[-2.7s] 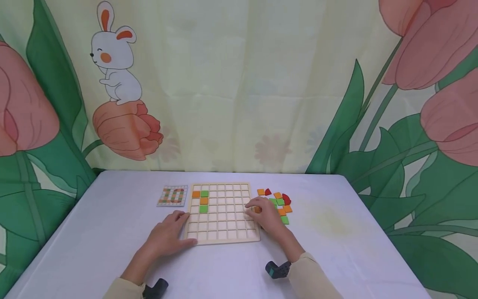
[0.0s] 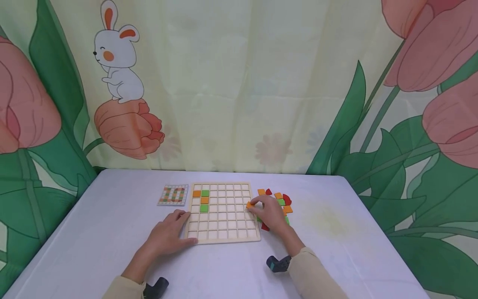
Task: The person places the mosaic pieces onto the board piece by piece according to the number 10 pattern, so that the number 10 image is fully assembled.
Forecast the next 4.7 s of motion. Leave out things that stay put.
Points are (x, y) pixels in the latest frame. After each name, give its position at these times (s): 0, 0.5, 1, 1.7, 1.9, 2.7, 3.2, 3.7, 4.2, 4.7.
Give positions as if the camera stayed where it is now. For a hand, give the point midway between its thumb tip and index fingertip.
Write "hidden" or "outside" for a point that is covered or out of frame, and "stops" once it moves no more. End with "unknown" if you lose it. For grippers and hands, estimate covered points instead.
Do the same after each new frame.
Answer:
orange square tile: (249, 205) (232, 209) (215, 216) (203, 217) stops
green square tile: (258, 218) (258, 218) (258, 218) (258, 218) (258, 218) (258, 218) (260, 217) (261, 216) (262, 213) (246, 216)
right hand: (251, 207) (233, 212) (215, 217) (205, 219) (205, 220) (224, 215) (247, 215) (261, 217) (261, 214) (245, 217)

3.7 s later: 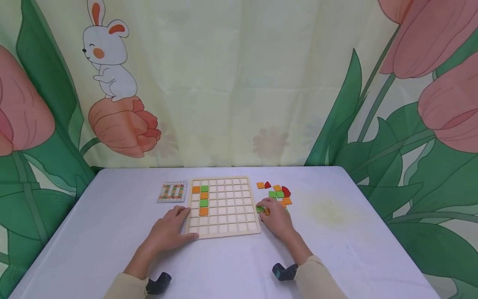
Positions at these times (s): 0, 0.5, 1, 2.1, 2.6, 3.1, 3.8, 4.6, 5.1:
green square tile: (260, 209) (261, 207) (245, 210) (214, 219) (207, 221) stops
right hand: (260, 210) (261, 208) (245, 212) (215, 221) (207, 222) (204, 223) (225, 212) (266, 211) (270, 214)

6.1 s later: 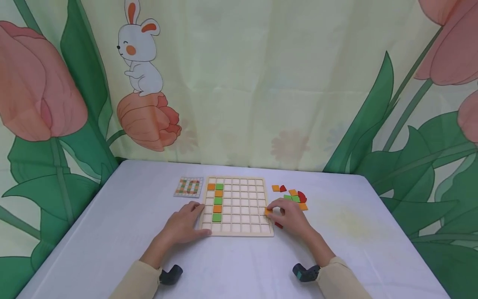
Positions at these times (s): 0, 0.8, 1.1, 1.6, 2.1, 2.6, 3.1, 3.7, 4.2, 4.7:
orange square tile: (267, 213) (238, 220) (231, 219) (226, 218) stops
orange square tile: (291, 214) (291, 214) (291, 214) (291, 214) (291, 214) (291, 214) (291, 214) (291, 214) (290, 215) (272, 210)
right hand: (268, 213) (239, 222) (232, 220) (226, 221) (226, 220) (241, 217) (267, 214) (292, 215) (289, 216) (272, 213)

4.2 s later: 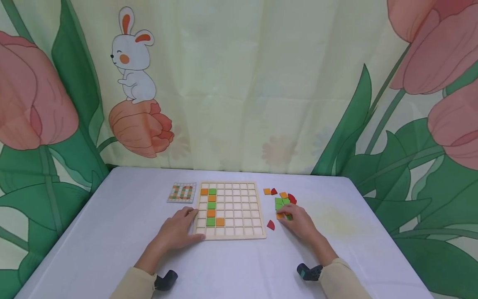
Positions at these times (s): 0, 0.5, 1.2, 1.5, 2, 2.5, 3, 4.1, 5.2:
orange square tile: (281, 216) (264, 212) (223, 219) (215, 219) (208, 222) (201, 222) stops
right hand: (280, 217) (263, 214) (223, 219) (214, 222) (207, 223) (200, 224) (200, 225) (239, 218) (269, 224)

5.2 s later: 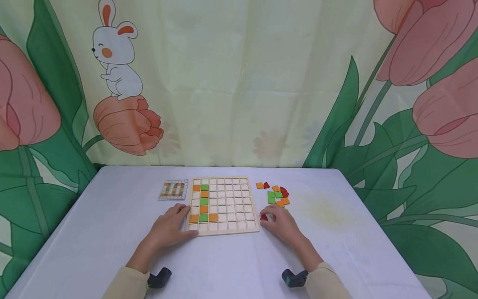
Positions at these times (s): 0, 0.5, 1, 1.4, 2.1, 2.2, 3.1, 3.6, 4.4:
red quarter-circle tile: (264, 218) (263, 216) (263, 214) (260, 209) (244, 193) (242, 191) (236, 186) stops
right hand: (262, 220) (264, 217) (262, 217) (260, 212) (243, 196) (242, 194) (238, 187) (238, 187) (252, 190)

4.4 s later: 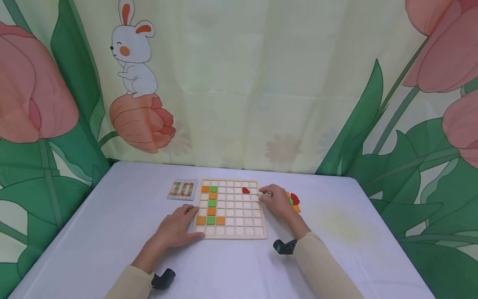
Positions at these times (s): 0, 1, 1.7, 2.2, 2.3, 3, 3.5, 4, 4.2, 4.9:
orange square tile: (269, 190) (269, 190) (267, 191) (254, 190) (250, 190) (237, 190) stops
right hand: (261, 194) (274, 195) (269, 192) (256, 191) (253, 190) (240, 192) (241, 191) (255, 189) (265, 191) (277, 191)

